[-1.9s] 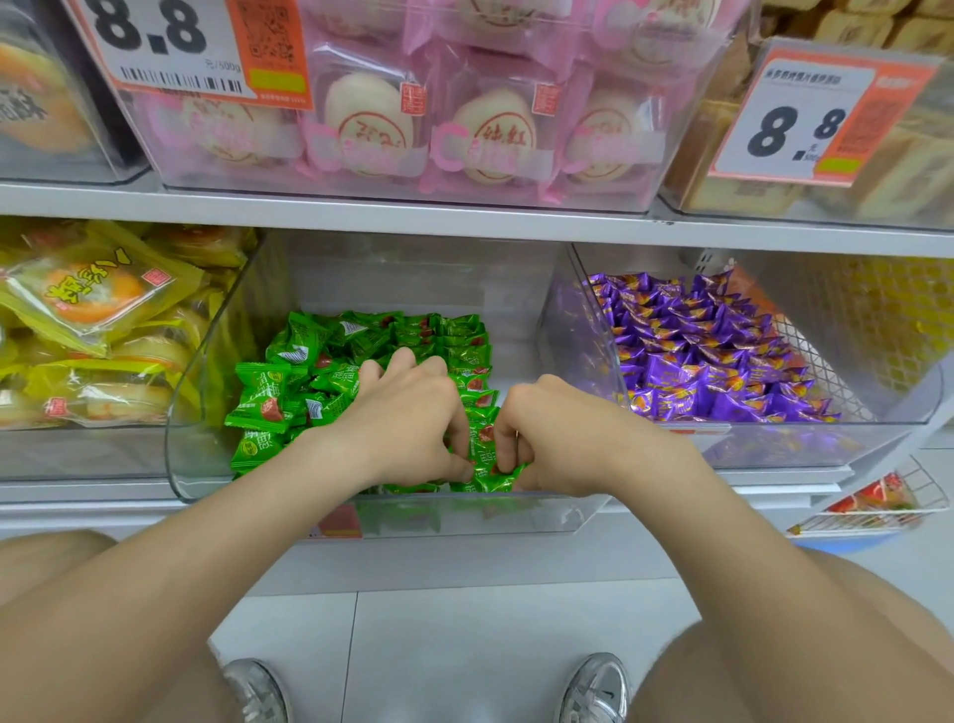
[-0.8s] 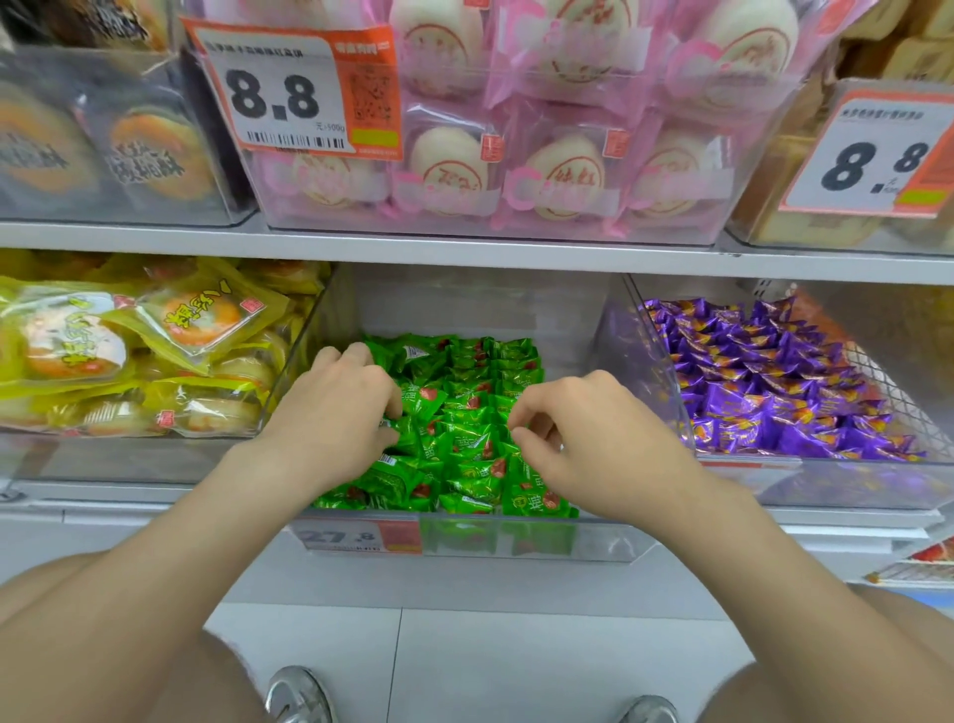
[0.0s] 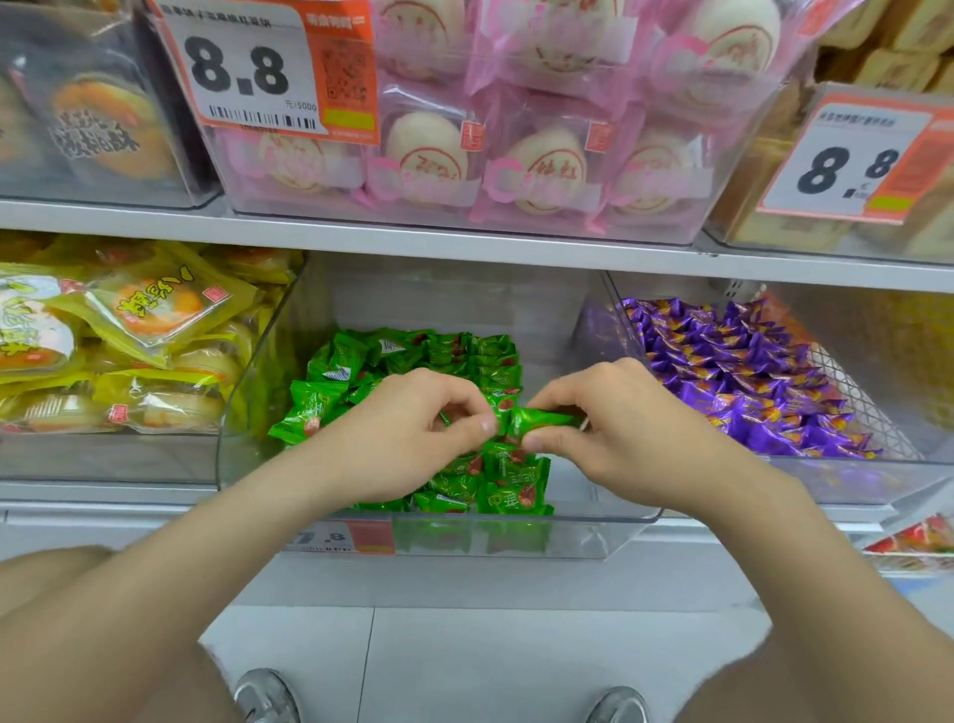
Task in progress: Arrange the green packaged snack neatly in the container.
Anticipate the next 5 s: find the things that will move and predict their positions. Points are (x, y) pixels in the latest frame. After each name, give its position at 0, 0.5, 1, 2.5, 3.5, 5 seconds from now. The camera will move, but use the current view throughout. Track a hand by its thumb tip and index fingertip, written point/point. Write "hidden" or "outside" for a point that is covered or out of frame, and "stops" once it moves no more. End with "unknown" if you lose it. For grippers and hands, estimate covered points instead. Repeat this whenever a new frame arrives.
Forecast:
green snack packet: (540, 422) (536, 499) (501, 495) (506, 504) stops
green snack packet: hidden hidden hidden hidden (504, 369) (538, 351)
left hand: (493, 422)/(491, 444) (516, 507)/(504, 498) (514, 490)/(492, 477) (392, 397)/(391, 339) (501, 393)/(498, 376) (483, 351)/(475, 327)
right hand: (516, 439)/(527, 425) (548, 493)/(529, 478) (535, 503)/(519, 507) (540, 434)/(532, 419) (500, 376)/(502, 364) (604, 354)/(588, 338)

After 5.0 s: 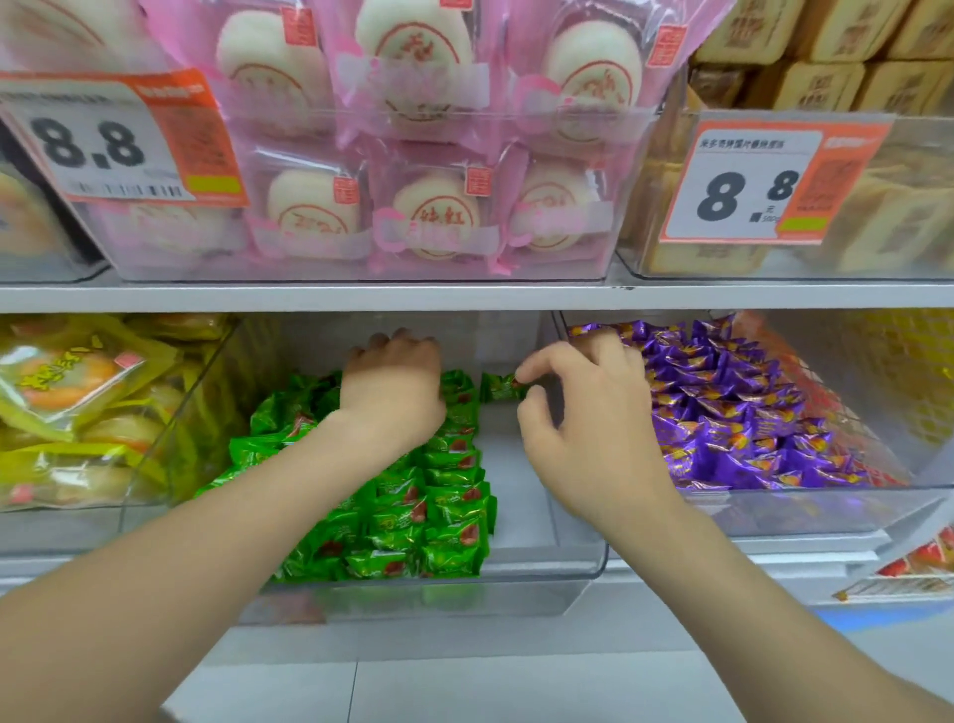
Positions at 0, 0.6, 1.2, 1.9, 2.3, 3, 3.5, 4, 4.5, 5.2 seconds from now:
green snack packet: hidden hidden hidden (408, 447) (385, 443) (480, 398) (489, 428) (600, 372) (594, 369) (539, 400)
green snack packet: hidden hidden hidden hidden hidden (455, 392) (478, 379) (508, 393) (508, 396) hidden
left hand: (430, 391)/(423, 366) (344, 446)/(353, 425) (354, 425)/(354, 387) (349, 478)/(350, 462) (332, 492)/(326, 483) (449, 384)/(447, 404) (461, 369)/(470, 372) (512, 388)/(506, 381) (507, 383)/(496, 379) (534, 422)/(540, 397)
right hand: (535, 394)/(521, 377) (486, 416)/(465, 414) (483, 422)/(461, 421) (426, 432)/(431, 428) (407, 432)/(405, 414) (470, 410)/(501, 377) (481, 428)/(491, 417) (604, 357)/(606, 360) (601, 353)/(602, 347) (542, 397)/(543, 386)

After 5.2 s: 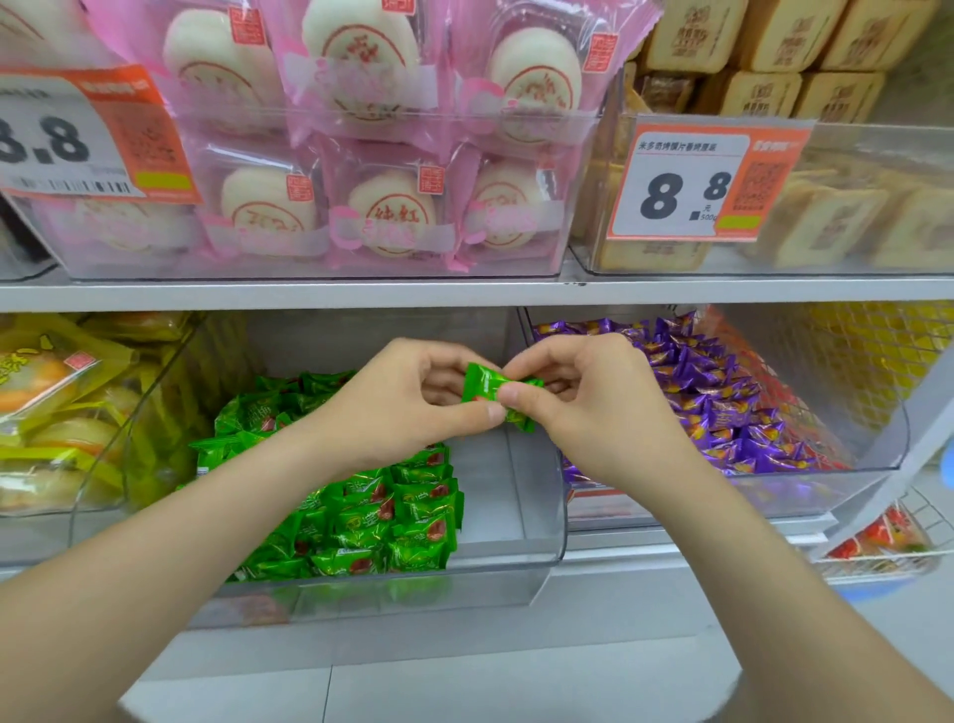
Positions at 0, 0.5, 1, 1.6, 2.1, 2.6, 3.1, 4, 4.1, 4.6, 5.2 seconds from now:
green snack packet: (499, 394) (480, 393) (485, 406) (473, 409) (462, 411) hidden hidden hidden hidden hidden hidden
green snack packet: hidden hidden hidden hidden hidden (275, 399) (394, 365) (473, 391) (480, 391) (487, 422) (493, 426)
green snack packet: hidden hidden hidden hidden hidden (331, 404) (383, 413) (565, 356) (567, 357) (552, 353) (524, 372)
left hand: (497, 416)/(503, 392) (480, 397)/(476, 379) (477, 407)/(471, 388) (281, 472)/(288, 422) (246, 466)/(262, 415) (288, 405)/(303, 383) (367, 370)/(377, 374) (472, 380)/(469, 372) (481, 390)/(468, 371) (480, 422)/(477, 396) (486, 402)/(504, 350)
right hand: (505, 391)/(506, 381) (574, 347)/(557, 343) (560, 356)/(543, 350) (393, 439)/(381, 441) (274, 466)/(277, 409) (291, 445)/(328, 398) (345, 434)/(401, 414) (550, 353)/(561, 350) (553, 355)/(569, 348) (541, 352)/(558, 337) (520, 381)/(520, 351)

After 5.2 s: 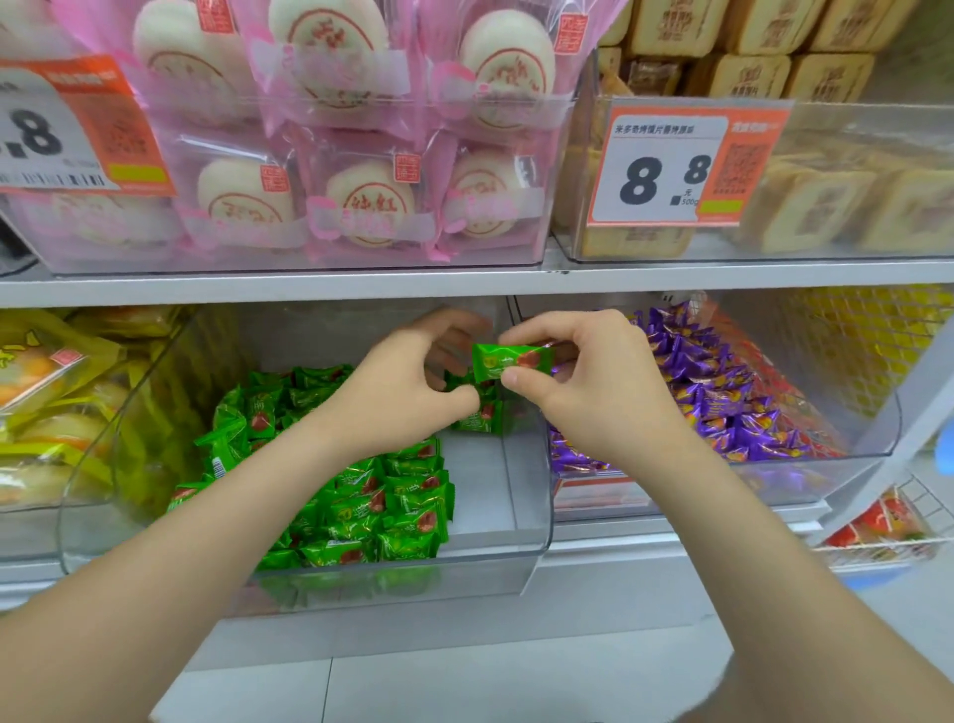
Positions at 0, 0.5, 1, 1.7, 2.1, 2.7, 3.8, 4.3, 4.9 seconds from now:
green snack packet: (510, 362) (467, 409) (480, 428) (474, 431) (470, 432) (470, 432) (470, 432) hidden hidden
green snack packet: hidden hidden hidden hidden hidden (315, 428) (530, 361) (526, 371) (513, 378)
green snack packet: hidden hidden hidden hidden hidden hidden (431, 386) (484, 439) (480, 445)
left hand: (474, 393)/(491, 341) (462, 416)/(465, 389) (463, 432)/(466, 410) (268, 463)/(269, 459) (231, 541)/(260, 479) (206, 498)/(266, 443) (435, 393)/(425, 383) (476, 446)/(468, 422) (487, 423)/(488, 367)
right hand: (506, 371)/(506, 342) (550, 341)/(544, 342) (548, 342)/(536, 334) (382, 468)/(367, 466) (244, 545)/(252, 490) (318, 408)/(315, 425) (512, 362)/(523, 344) (523, 370)/(531, 347) (520, 383)/(512, 362)

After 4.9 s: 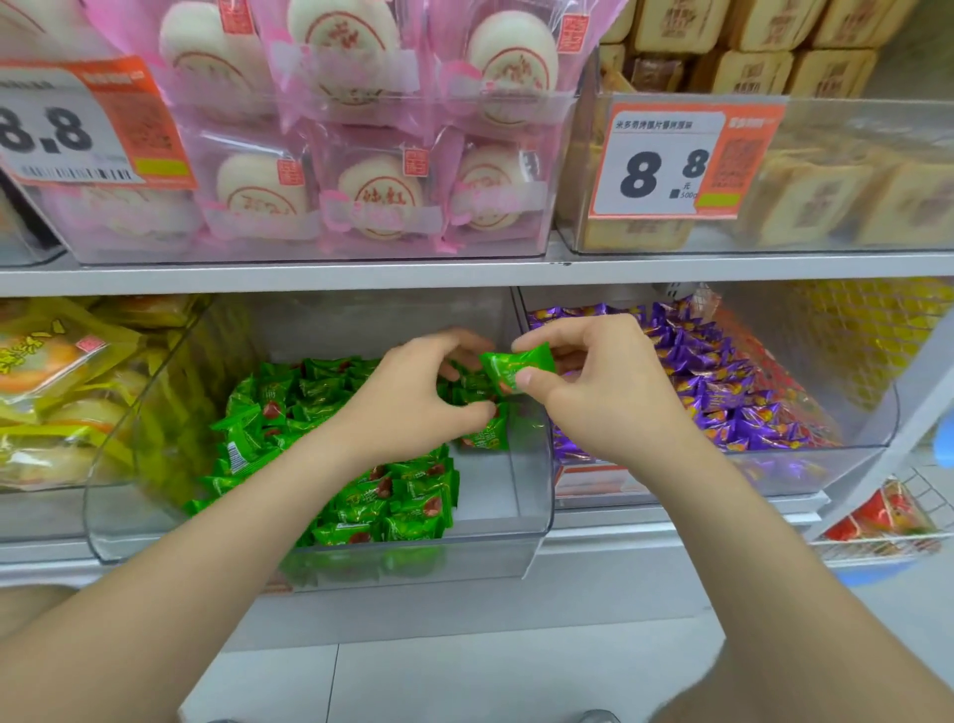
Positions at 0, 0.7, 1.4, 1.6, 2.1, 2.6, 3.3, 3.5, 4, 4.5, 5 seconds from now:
green snack packet: (517, 368) (490, 448) (482, 449) (482, 449) (482, 449) (482, 449) (482, 449) (482, 449) (482, 449) hidden hidden
green snack packet: hidden hidden hidden hidden hidden (303, 365) (365, 379) (366, 369) (414, 410) (493, 448) (491, 460)
green snack packet: hidden hidden hidden hidden hidden hidden (387, 390) (385, 404) (482, 353) (536, 343) (529, 350)
left hand: (491, 412)/(493, 357) (490, 458)/(482, 436) (462, 429)/(456, 413) (342, 426)/(328, 394) (248, 433)/(264, 395) (310, 381)/(305, 337) (355, 390)/(358, 363) (359, 383)/(361, 367) (414, 412)/(415, 393) (496, 453)/(491, 434) (490, 461)/(476, 437)
right hand: (524, 372)/(516, 352) (553, 354)/(533, 335) (509, 364)/(484, 355) (420, 406)/(398, 404) (322, 423)/(313, 423) (348, 369)/(349, 347) (378, 341)/(395, 347) (332, 430)/(404, 388) (471, 343)/(493, 337) (530, 351)/(546, 331) (531, 378)/(533, 336)

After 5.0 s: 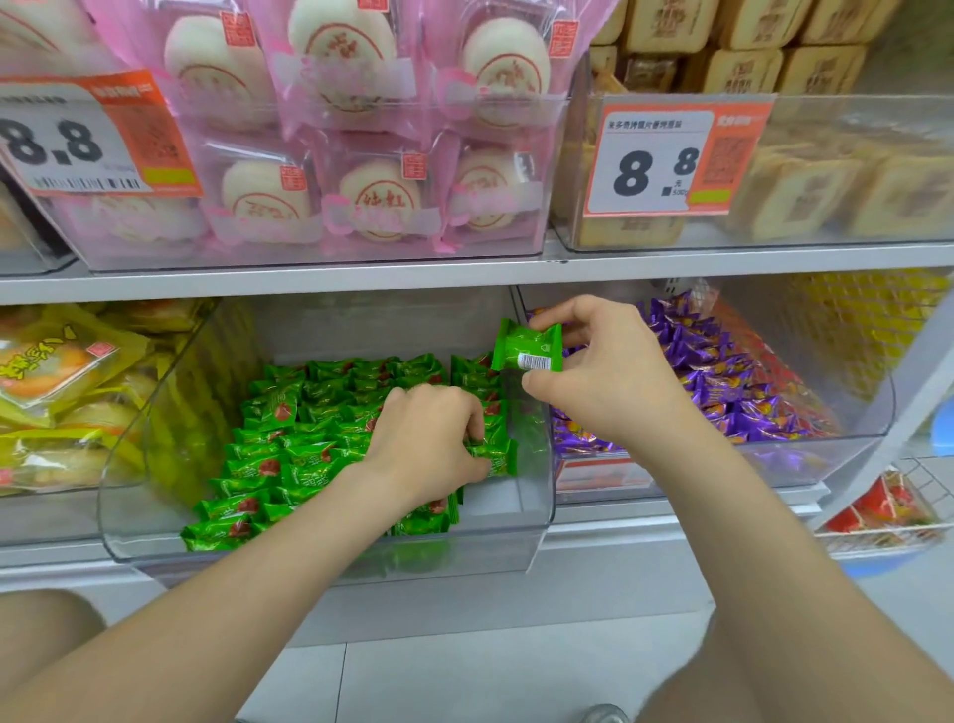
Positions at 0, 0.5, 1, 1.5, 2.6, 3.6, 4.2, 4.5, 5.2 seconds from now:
green snack packet: (528, 347) (485, 367) (496, 436) (492, 466) hidden (472, 481) hidden hidden hidden
green snack packet: hidden hidden hidden hidden hidden (442, 387) (496, 495) (488, 494) (477, 512)
left hand: (493, 457)/(478, 434) (479, 399)/(483, 378) (495, 438)/(491, 430) (492, 455)/(486, 445) (304, 412)/(298, 374) (438, 403)/(438, 382) (503, 494)/(495, 464) (483, 485)/(480, 467) (411, 484)/(399, 479)
right hand: (530, 375)/(532, 333) (478, 378)/(500, 377) (513, 358)/(512, 357) (516, 363)/(506, 354) (385, 451)/(375, 446) (455, 390)/(460, 351) (539, 369)/(520, 357) (523, 386)/(506, 382) (461, 445)/(459, 430)

